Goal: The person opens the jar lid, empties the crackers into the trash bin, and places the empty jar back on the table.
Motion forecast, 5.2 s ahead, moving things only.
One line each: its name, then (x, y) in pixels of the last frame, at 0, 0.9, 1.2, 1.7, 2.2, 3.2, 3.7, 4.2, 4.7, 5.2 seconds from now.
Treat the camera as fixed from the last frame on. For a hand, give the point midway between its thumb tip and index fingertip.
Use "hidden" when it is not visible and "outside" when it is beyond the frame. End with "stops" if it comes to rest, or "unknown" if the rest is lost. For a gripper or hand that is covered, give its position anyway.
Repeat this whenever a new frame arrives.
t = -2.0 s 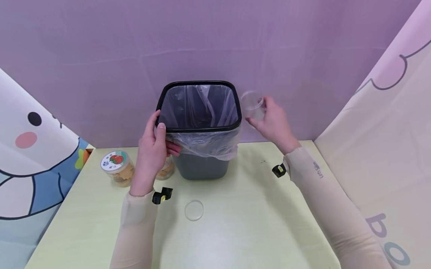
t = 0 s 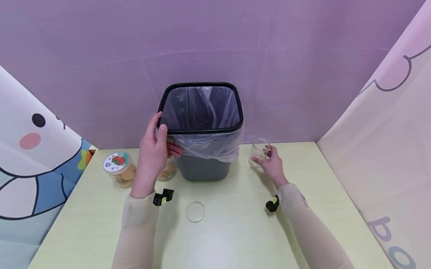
wide clear cracker jar: (167, 169) (167, 169) (167, 169) (167, 169) (167, 169) (163, 168) (163, 170) (174, 182) (195, 193) (218, 204)
wide translucent jar lid: hidden hidden (160, 160) (160, 160) (160, 160) (162, 161) (161, 165) (172, 176) (194, 187) (218, 199)
left hand: (161, 117) (158, 125) (151, 137) (154, 149) (157, 155) (162, 161) (163, 165) (172, 177) (197, 189) (220, 201)
right hand: (258, 152) (266, 159) (267, 166) (260, 180) (253, 192) (243, 205) (243, 206) (238, 207) (228, 206) (222, 206)

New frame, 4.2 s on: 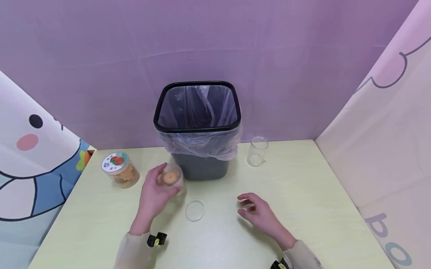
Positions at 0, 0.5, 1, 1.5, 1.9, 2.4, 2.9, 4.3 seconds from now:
wide clear cracker jar: (172, 180) (193, 191) (216, 202) (223, 207) stops
wide translucent jar lid: (170, 175) (192, 186) (217, 197) (224, 204) stops
left hand: (171, 176) (195, 187) (219, 200) (228, 206) (226, 206) stops
right hand: (237, 205) (227, 205) (221, 204) stops

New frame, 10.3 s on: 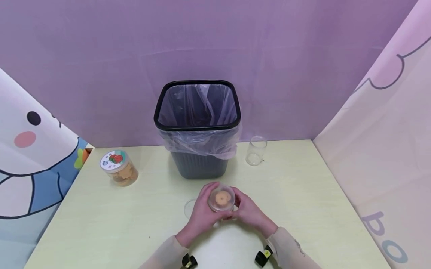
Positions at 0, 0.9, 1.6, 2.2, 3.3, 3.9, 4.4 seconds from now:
wide translucent jar lid: (222, 197) (222, 197) (221, 199) (222, 197) (197, 187) (177, 188) (175, 194)
left hand: (224, 197) (224, 199) (224, 202) (226, 198) (199, 187) (178, 186) (176, 191)

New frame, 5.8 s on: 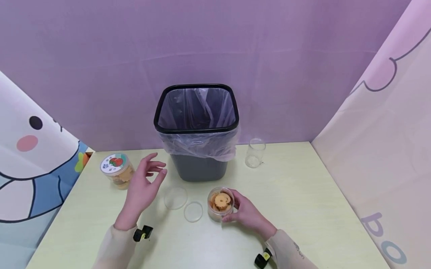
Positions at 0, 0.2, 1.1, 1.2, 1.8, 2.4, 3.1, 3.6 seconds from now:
wide clear cracker jar: (221, 205) (221, 205) (221, 205) (220, 204) (232, 189) (257, 155) (261, 124) (256, 104)
left hand: (159, 162) (157, 151) (163, 123) stops
right hand: (220, 204) (220, 204) (221, 205) (220, 205) (232, 189) (255, 156) (261, 123) (255, 104)

